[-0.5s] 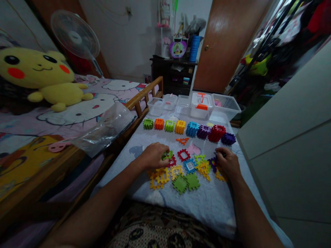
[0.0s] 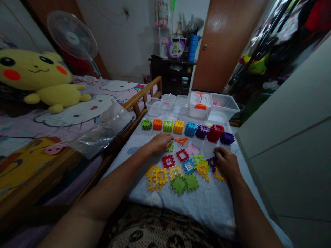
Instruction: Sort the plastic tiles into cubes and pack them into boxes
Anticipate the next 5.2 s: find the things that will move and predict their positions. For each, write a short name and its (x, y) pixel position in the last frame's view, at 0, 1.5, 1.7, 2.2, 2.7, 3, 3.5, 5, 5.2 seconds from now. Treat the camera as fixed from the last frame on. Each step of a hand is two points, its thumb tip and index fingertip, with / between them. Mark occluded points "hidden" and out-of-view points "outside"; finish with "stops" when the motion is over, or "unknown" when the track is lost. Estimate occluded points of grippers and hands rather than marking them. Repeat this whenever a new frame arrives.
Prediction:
green window tile: (170, 147) (158, 150) (158, 150) (157, 124) (145, 120) stops
green square tile: hidden (157, 153) (158, 152) (157, 126) (145, 122) (147, 123) (147, 123) hidden hidden
left hand: (170, 144)/(173, 143) (154, 155)/(162, 148) (155, 155)/(160, 149) (157, 130)/(159, 123) (144, 124)/(146, 117) (145, 125)/(148, 119) (146, 126)/(150, 116) (165, 156)/(167, 152) (165, 161)/(165, 154)
right hand: (216, 152)/(214, 151) (218, 153)/(215, 152) (217, 153)/(213, 152) (216, 152)/(212, 152) (216, 152)/(212, 152) (216, 152)/(212, 152) (216, 153)/(213, 152) (189, 160)/(184, 159) (190, 161)/(186, 160)

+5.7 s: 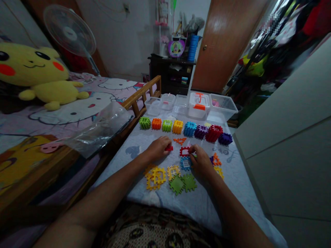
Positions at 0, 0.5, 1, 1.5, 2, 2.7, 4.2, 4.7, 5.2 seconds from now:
red window tile: (169, 148) (169, 151) (168, 150) (168, 151) (168, 151) (200, 134) (216, 128) hidden hidden
red frame tile: (185, 151) (183, 152) (167, 145) (167, 149) (168, 149) (200, 131) (216, 126) stops
blue window tile: (186, 163) (183, 156) (184, 155) stops
yellow frame tile: (159, 176) (159, 176) (159, 176) (159, 176) (159, 176) (161, 164) (161, 162) (163, 160) (165, 154)
yellow cutout tile: (150, 173) (150, 173) (150, 173) (150, 173) (150, 173) hidden hidden hidden (163, 158)
yellow cutout tile: (152, 183) (152, 183) (152, 183) (152, 183) (152, 183) hidden hidden hidden (163, 160)
left hand: (168, 150)/(169, 149) (175, 160)/(178, 148) (169, 155)/(171, 143) (167, 157)/(169, 146) (162, 161)/(165, 144) (160, 172)/(163, 159) (160, 182)/(164, 162) (163, 168)/(166, 158) (167, 162)/(168, 148)
right hand: (191, 154)/(189, 152) (189, 153)/(186, 155) (189, 153)/(185, 147) (189, 154)/(184, 151) (169, 157)/(169, 144) (198, 139)/(197, 130) (218, 132)/(216, 120) (216, 145)/(214, 139) (209, 154)/(209, 152)

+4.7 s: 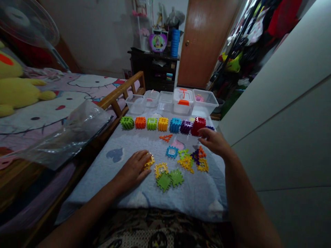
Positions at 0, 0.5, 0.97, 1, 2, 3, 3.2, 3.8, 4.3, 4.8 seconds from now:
blue window tile: (172, 152) (172, 152) (172, 152) (172, 152) (176, 151) (181, 122) (178, 120) stops
yellow frame tile: (149, 160) (151, 154) (148, 149) (148, 149) (146, 147) stops
yellow cutout tile: hidden (149, 157) (145, 154) (144, 154) stops
left hand: (149, 168)/(152, 157) (154, 161)/(154, 146) (150, 158)/(150, 143) (149, 157)/(149, 142) (144, 148)/(147, 146) (148, 151)/(146, 144) (147, 151)/(146, 144) (145, 149)/(144, 142) (146, 151)/(143, 144) (145, 152)/(144, 143)
right hand: (200, 139)/(197, 133) (195, 148)/(195, 146) (190, 146)/(187, 145) (188, 147)/(185, 146) (176, 152)/(176, 143) (180, 126)/(179, 117) (179, 123)/(178, 114) (176, 128)/(175, 119) (165, 167)/(163, 163) (171, 163)/(168, 159)

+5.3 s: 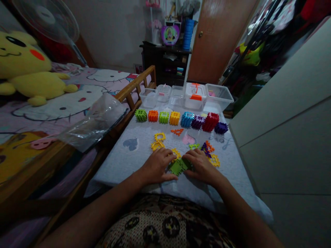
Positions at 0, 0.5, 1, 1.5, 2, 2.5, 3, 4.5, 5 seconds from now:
solid green tile: (175, 168) (176, 156) (177, 143) (183, 147) (183, 146) (185, 147) (184, 144) (142, 112) (140, 112)
solid green tile: (185, 165) (189, 153) (182, 147) (184, 151) (184, 149) (184, 150) (184, 147) (142, 114) hidden
left hand: (176, 177)/(176, 159) (172, 159)/(176, 155) (172, 147)/(178, 138) (182, 152)/(180, 143) (184, 154)/(182, 144) (184, 154)/(181, 144) (184, 151)/(181, 142) (141, 117)/(143, 107) (157, 137)/(159, 133)
right hand: (186, 170)/(183, 161) (188, 157)/(184, 147) (192, 141)/(191, 138) (198, 140)/(195, 136) (205, 137)/(202, 134) (208, 136)/(206, 134) (212, 136)/(210, 134) stops

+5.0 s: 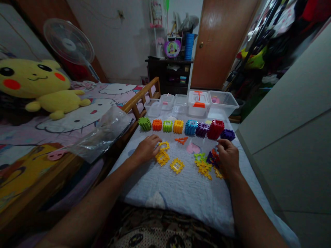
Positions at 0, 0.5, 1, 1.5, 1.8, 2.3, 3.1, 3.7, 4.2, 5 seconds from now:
yellow window tile: (177, 165) (177, 165) (177, 165) (177, 163) (186, 159) stops
yellow frame tile: (164, 146) (167, 144) (175, 151) (175, 151) (175, 151) (175, 151) (175, 151) (175, 151) (175, 151) (184, 157)
yellow cutout tile: (162, 157) (162, 157) (163, 158) (161, 155) (162, 153) (161, 156) (162, 158) (162, 157) (173, 149) (183, 153)
yellow cutout tile: (162, 160) (162, 160) (163, 160) (162, 157) (162, 155) (162, 159) (163, 161) (162, 159) (173, 151) (184, 155)
left hand: (160, 146)/(162, 143) (166, 149)/(166, 149) (164, 165)/(166, 153) (162, 160)/(164, 157) (161, 153)/(162, 156) (156, 144)/(158, 143) (165, 167)/(164, 154) (165, 162)/(161, 155) (173, 157)/(174, 146) (182, 162)/(184, 151)
right hand: (219, 145)/(216, 142) (219, 146)/(216, 142) (187, 166)/(184, 163) (180, 167)/(180, 167) (190, 156)/(185, 153) (185, 163)/(187, 153) (186, 164)/(184, 154) (190, 159)/(187, 149) (197, 153)/(195, 145) (207, 148)/(206, 140)

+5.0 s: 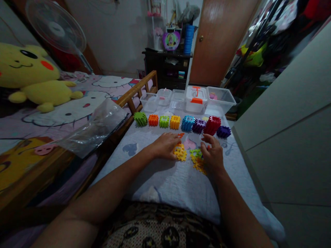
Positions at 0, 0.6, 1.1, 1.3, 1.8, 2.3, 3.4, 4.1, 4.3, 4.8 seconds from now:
yellow window tile: (181, 156) (183, 158) (182, 159) (177, 142) (176, 119) (176, 119) hidden hidden hidden hidden
yellow frame tile: (180, 153) (184, 156) (183, 157) (177, 141) (176, 117) (176, 118) hidden hidden hidden hidden
yellow cutout tile: (179, 149) (184, 153) (183, 155) (177, 138) (177, 115) stops
yellow cutout tile: (179, 151) (184, 155) (183, 156) (177, 139) (176, 116) (176, 117) hidden hidden hidden hidden
yellow triangle tile: (198, 163) (198, 163) (198, 163) (198, 163) (198, 163) (198, 163) (200, 164) (182, 148) stops
yellow triangle tile: (202, 169) (202, 169) (202, 169) (202, 169) (202, 169) (202, 169) (202, 169) (196, 164) (196, 164) hidden
lime triangle tile: (196, 153) (196, 153) (196, 153) (196, 153) (196, 153) (196, 153) (200, 152) (188, 154) stops
purple triangle tile: (208, 156) (208, 156) (208, 156) (208, 156) (208, 156) (208, 156) (207, 155) (196, 149) stops
left hand: (178, 158)/(180, 147) (181, 161)/(183, 156) (180, 162)/(181, 155) (175, 146)/(178, 138) (175, 122)/(176, 116) (174, 122)/(177, 116) (193, 168)/(200, 161) (176, 150)/(177, 149) (178, 149)/(182, 143) (215, 178)/(216, 172)
right hand: (203, 144)/(202, 137) (219, 139)/(219, 136) (218, 139)/(218, 136) (217, 138)/(218, 135) (216, 139)/(216, 136) (216, 139)/(215, 137) (210, 147)/(209, 144) (209, 146)/(207, 144) (205, 148)/(203, 144) (216, 141)/(216, 139)

